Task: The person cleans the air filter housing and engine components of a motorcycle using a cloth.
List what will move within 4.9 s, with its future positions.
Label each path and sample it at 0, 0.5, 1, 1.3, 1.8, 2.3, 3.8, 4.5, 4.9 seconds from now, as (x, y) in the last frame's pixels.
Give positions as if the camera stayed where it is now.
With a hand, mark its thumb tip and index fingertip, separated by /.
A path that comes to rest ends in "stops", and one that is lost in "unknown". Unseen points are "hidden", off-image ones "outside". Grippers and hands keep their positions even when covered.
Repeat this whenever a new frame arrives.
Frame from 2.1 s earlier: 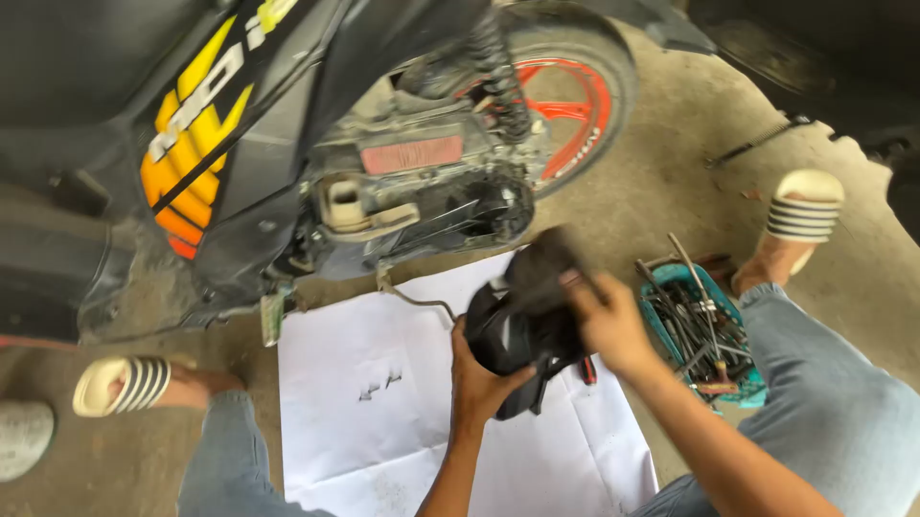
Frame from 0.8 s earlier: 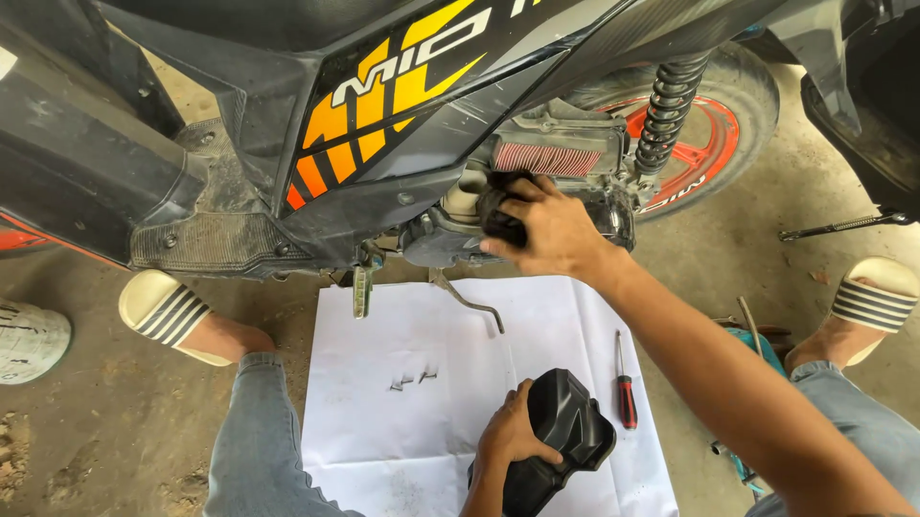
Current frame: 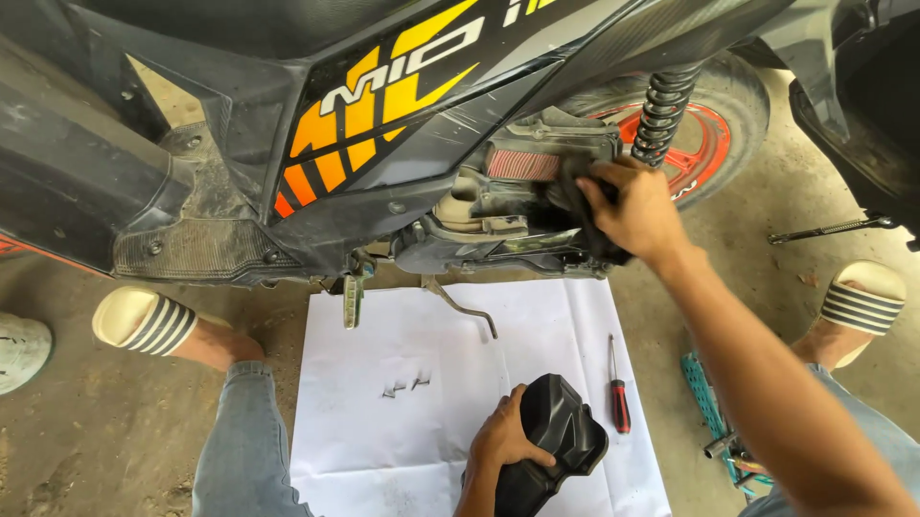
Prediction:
black plastic air filter cover: (548, 442) (547, 441) (549, 462) (514, 443) (397, 419) (395, 453) (323, 386) stops
dark cleaning cloth: (586, 204) (633, 215) (594, 204) (675, 250) (691, 222) (686, 227) (639, 214) (484, 193) (499, 213)
left hand: (546, 466)/(520, 386) (545, 465)/(517, 386) (531, 485)/(536, 408) (512, 446)/(508, 389) (368, 414)/(356, 407) (349, 444)/(313, 451) (364, 341)/(341, 332) (430, 366)/(436, 345) (441, 375)/(440, 357)
right hand: (588, 187)/(589, 176) (638, 240)/(615, 217) (593, 231)/(587, 211) (678, 240)/(680, 224) (706, 207)/(702, 195) (698, 216)/(700, 199) (634, 192)/(639, 181) (451, 204)/(460, 193) (470, 193)/(466, 158)

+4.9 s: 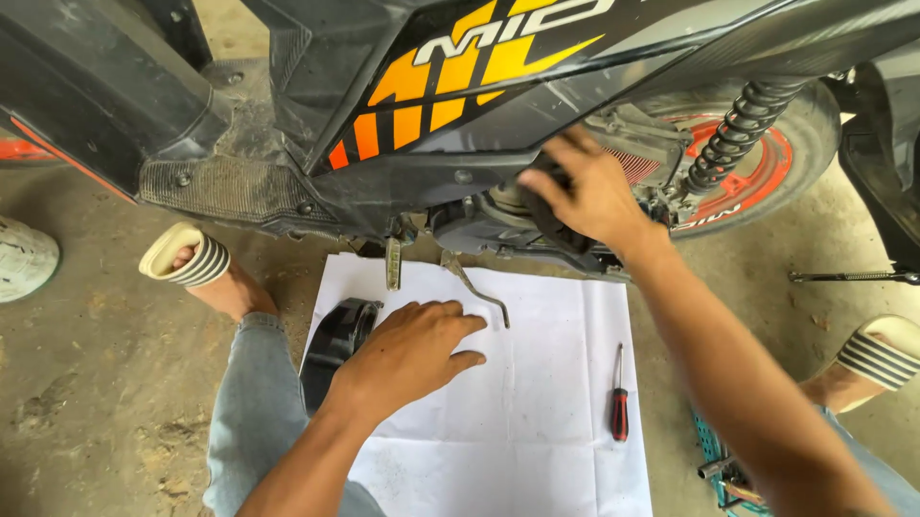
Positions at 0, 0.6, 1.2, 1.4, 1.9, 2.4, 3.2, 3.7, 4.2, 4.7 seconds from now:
dark cleaning cloth: (552, 204) (524, 216) (570, 196) (503, 234) (553, 238) (524, 241) (547, 244) (511, 237) (492, 236) (529, 253)
left hand: (475, 357)/(473, 338) (490, 356)/(497, 329) (464, 360)/(464, 339) (471, 357)/(475, 334) (454, 360)/(463, 334) (452, 358)/(464, 329) (444, 366)/(451, 331) (464, 358)/(474, 328) (460, 359)/(470, 327) (449, 351)/(458, 318)
right hand: (526, 179)/(529, 143) (497, 186)/(522, 187) (551, 178)/(556, 159) (470, 212)/(492, 190) (535, 214)/(539, 198) (530, 220)/(519, 218) (570, 225)/(569, 225) (503, 224)/(497, 207) (479, 226)/(473, 213) (531, 259)/(526, 232)

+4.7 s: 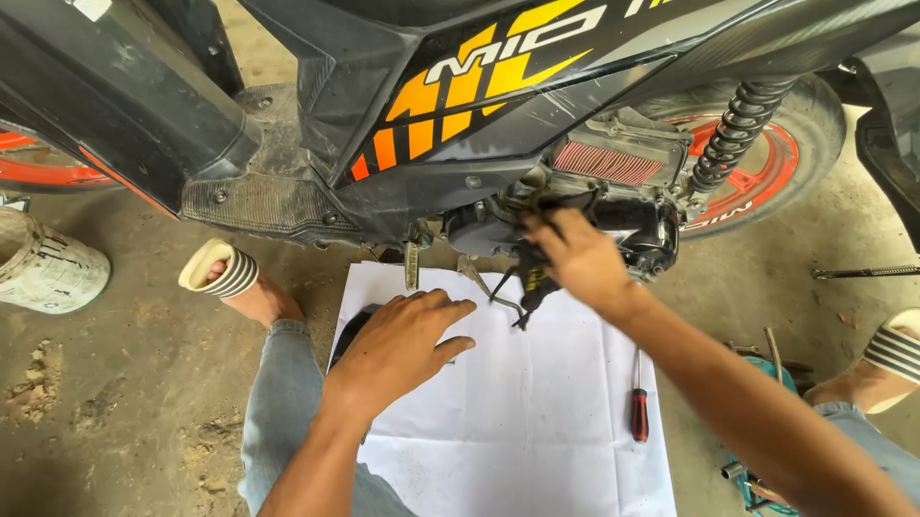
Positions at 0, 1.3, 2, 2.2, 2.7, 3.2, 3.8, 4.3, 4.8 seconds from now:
dark cleaning cloth: (540, 251) (518, 232) (514, 240) (478, 247) (481, 246) (518, 263) (549, 270) (594, 257) (576, 252)
left hand: (464, 341)/(473, 312) (462, 341)/(469, 311) (449, 346)/(456, 310) (449, 344)/(456, 307) (451, 344)/(463, 305) (443, 347)/(446, 310) (454, 354)/(455, 315) (473, 350)/(476, 311) (474, 355)/(476, 318)
right hand: (544, 257)/(538, 230) (474, 222)/(465, 206) (468, 233)/(444, 210) (439, 246)/(430, 240) (470, 266)/(443, 249) (524, 268)/(498, 255) (536, 240)/(612, 198) (667, 236)/(664, 266) (590, 220)/(634, 188)

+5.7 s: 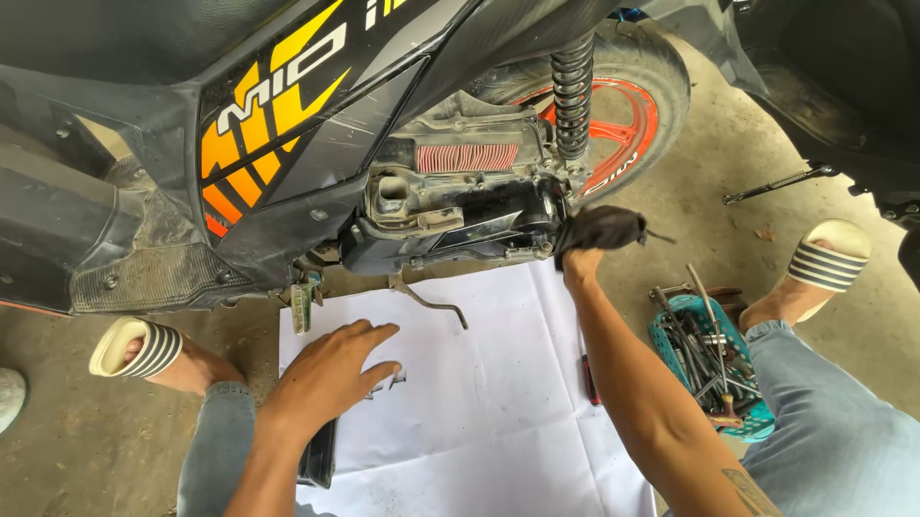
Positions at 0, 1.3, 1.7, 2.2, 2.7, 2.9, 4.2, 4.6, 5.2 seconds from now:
dark cleaning cloth: (601, 230) (544, 289) (569, 254) (555, 249) (539, 254) (536, 247) (455, 281) (452, 274) (482, 286)
left hand: (390, 368)/(391, 330) (383, 371)/(384, 332) (373, 375)/(374, 335) (372, 373)/(373, 334) (371, 376)/(378, 336) (368, 376)/(374, 337) (383, 374)/(382, 336) (385, 379)/(383, 339) (375, 379)/(372, 342)
right hand: (573, 238)/(574, 231) (563, 262)/(570, 241) (569, 227)/(570, 209) (563, 239)/(530, 215) (526, 238)/(513, 226) (521, 234)/(513, 222) (488, 265)/(495, 258) (489, 265)/(496, 256) (519, 267)/(510, 265)

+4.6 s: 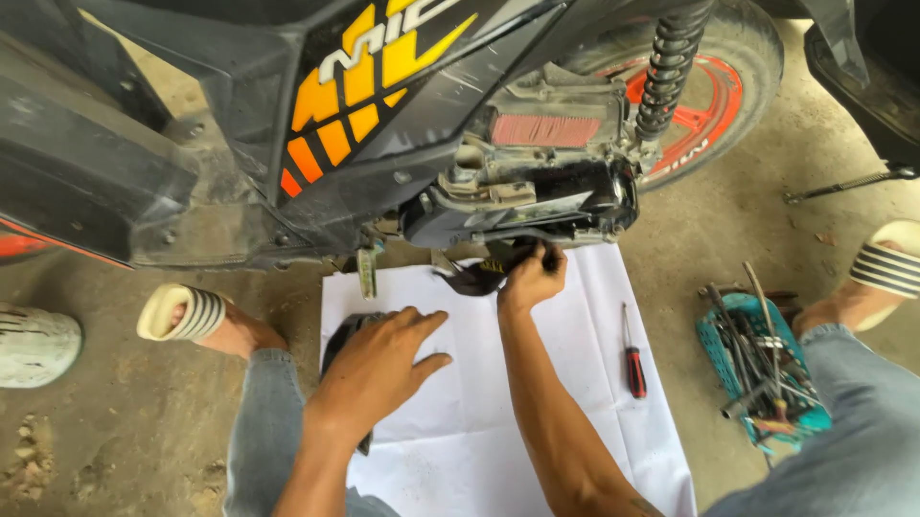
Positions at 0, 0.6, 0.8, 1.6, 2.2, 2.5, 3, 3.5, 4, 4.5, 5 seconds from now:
dark cleaning cloth: (497, 264) (523, 278) (558, 271) (470, 289) (475, 266) (485, 279) (481, 286) (481, 298) (461, 302) (473, 285) (517, 264)
right hand: (537, 257)/(545, 249) (564, 261)/(554, 259) (591, 264)/(583, 251) (496, 245)/(499, 248) (459, 265)/(463, 266) (481, 259)/(477, 264) (484, 251)/(514, 242) (499, 265)/(508, 234) (433, 256)/(460, 239) (479, 248)/(500, 226) (515, 246)/(510, 204)

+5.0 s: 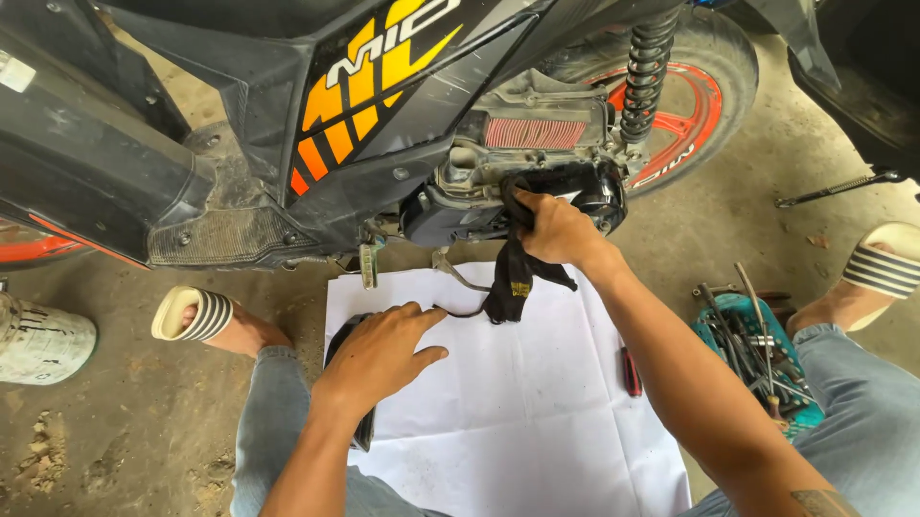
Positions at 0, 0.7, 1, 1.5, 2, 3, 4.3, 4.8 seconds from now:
dark cleaning cloth: (517, 256) (485, 230) (464, 207) (454, 208) (475, 156) (491, 232) (474, 212) (506, 163)
left hand: (436, 352)/(443, 315) (450, 340)/(452, 308) (446, 339)/(448, 309) (449, 337)/(454, 305) (459, 340)/(463, 305) (463, 353)/(459, 327) (453, 358)/(454, 325) (462, 316)/(446, 270)
right hand: (516, 237)/(510, 199) (438, 169)/(446, 137) (433, 157)/(450, 157) (438, 141)/(459, 146) (450, 151)/(464, 144) (445, 177)/(445, 166) (512, 189)/(513, 174) (537, 92)/(525, 82)

